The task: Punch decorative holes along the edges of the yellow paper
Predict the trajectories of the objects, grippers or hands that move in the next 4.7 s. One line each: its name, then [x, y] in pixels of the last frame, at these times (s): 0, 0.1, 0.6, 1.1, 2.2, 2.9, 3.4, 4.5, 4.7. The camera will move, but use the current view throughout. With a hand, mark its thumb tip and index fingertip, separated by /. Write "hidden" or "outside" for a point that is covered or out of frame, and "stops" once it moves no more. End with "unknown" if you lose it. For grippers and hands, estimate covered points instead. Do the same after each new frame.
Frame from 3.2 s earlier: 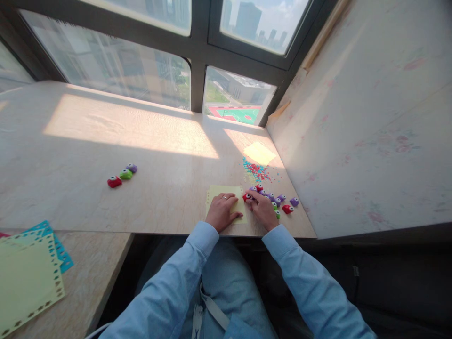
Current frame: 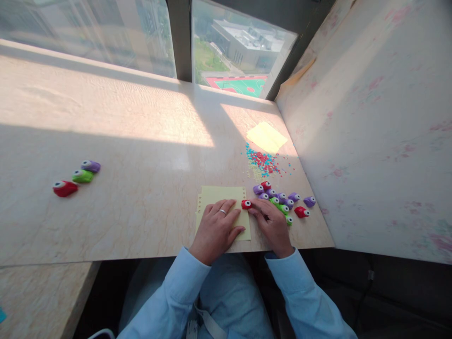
right hand: [253, 208]/[247, 202] [253, 208]/[247, 202] [253, 209]/[247, 203] [257, 203]/[257, 201] [250, 200]/[252, 200] [248, 202]/[249, 202] [244, 204]/[247, 204] [241, 202]/[252, 204] [241, 203]/[253, 209]

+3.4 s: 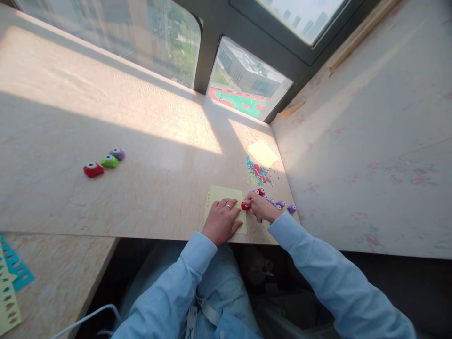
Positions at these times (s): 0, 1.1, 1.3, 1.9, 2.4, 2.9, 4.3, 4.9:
red craft punch: [245, 205] [244, 205] [244, 205] [245, 204] [244, 205] [245, 205] [260, 212] [259, 212]
right hand: [243, 204]/[246, 204] [241, 202]/[249, 204] [240, 203]/[250, 208] [241, 202]/[248, 203] [243, 199]/[252, 204] [246, 208]/[245, 200] [261, 216]/[258, 211] [243, 226]/[240, 220]

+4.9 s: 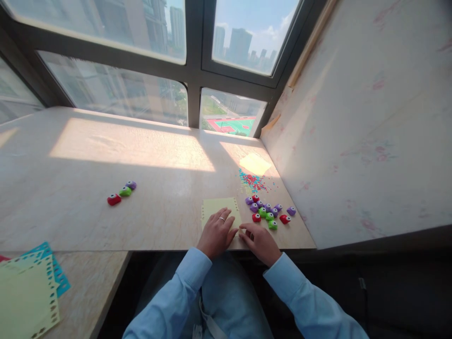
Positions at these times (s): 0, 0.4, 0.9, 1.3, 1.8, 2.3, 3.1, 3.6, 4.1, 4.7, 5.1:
red craft punch: [114, 200] [114, 200] [114, 200] [117, 202] [137, 211] [186, 222] stops
left hand: [235, 228]/[235, 220] [179, 214]/[179, 207] [120, 209]/[106, 199] [121, 205]/[115, 199] [139, 214]/[136, 210] [186, 226]/[186, 219] [242, 222]/[236, 213] [236, 204]/[231, 202] [238, 205]/[233, 210] [233, 207]/[233, 212] [232, 207]/[231, 214]
right hand: [241, 233]/[238, 228] [248, 230]/[245, 229] [252, 227]/[252, 238] [251, 227]/[254, 239] [251, 227]/[254, 238] [252, 226]/[253, 237] [250, 227]/[250, 231] [243, 224]/[244, 216] [244, 222]/[241, 219] [241, 218]/[239, 213] [238, 210]/[233, 209]

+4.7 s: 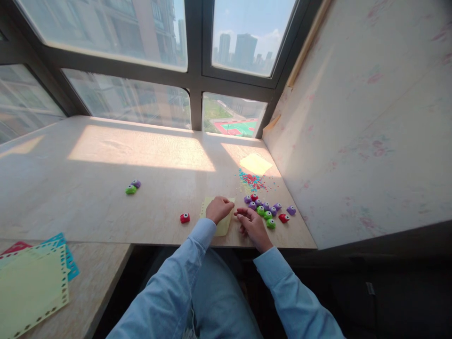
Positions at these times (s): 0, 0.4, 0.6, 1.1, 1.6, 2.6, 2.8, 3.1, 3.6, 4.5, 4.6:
left hand: [231, 206]/[231, 211] [229, 206]/[229, 212] [229, 206]/[228, 213] [231, 206]/[228, 213] [231, 207]/[227, 213] [230, 208]/[228, 214] [229, 207]/[227, 213] [229, 205]/[225, 211] [230, 206]/[228, 213] [226, 218]/[227, 220] [217, 224]/[219, 226]
right hand: [237, 215]/[236, 212] [234, 208]/[231, 207] [235, 207]/[232, 209] [235, 207]/[233, 210] [234, 207]/[233, 211] [234, 209]/[234, 214] [235, 210]/[234, 214] [237, 210]/[236, 213] [255, 200]/[253, 203] [246, 213]/[247, 214] [242, 220]/[242, 220]

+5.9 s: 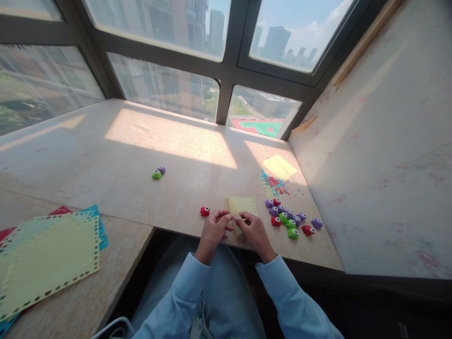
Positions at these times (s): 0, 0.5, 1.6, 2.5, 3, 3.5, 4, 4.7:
left hand: [230, 214]/[230, 213] [233, 209]/[234, 212] [234, 210]/[234, 215] [235, 212]/[235, 217] [229, 209]/[228, 213] [223, 212]/[222, 218] [230, 217]/[229, 222] [233, 219]/[234, 222]
right hand: [235, 216]/[231, 220] [236, 216]/[231, 219] [237, 215]/[234, 216] [240, 214]/[238, 218] [242, 211]/[240, 218] [243, 210]/[240, 218] [232, 218]/[229, 220] [250, 208]/[250, 211]

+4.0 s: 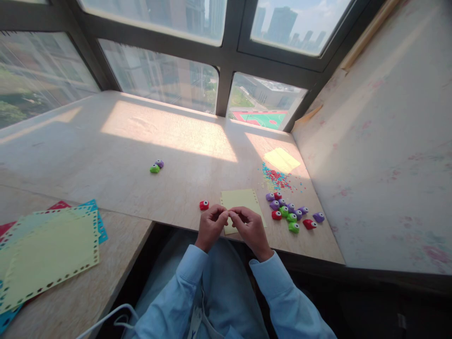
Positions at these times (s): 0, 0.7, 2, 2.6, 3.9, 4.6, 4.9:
left hand: [228, 212]/[228, 217] [232, 214]/[233, 216] [235, 218]/[238, 216] [235, 218]/[238, 216] [239, 226]/[241, 223] [228, 219]/[233, 217] [204, 208]/[203, 199]
right hand: [231, 212]/[228, 215] [249, 202]/[249, 205] [262, 197]/[264, 197] [292, 182]/[287, 189] [265, 215]/[267, 211] [254, 212]/[253, 211] [249, 206]/[248, 206]

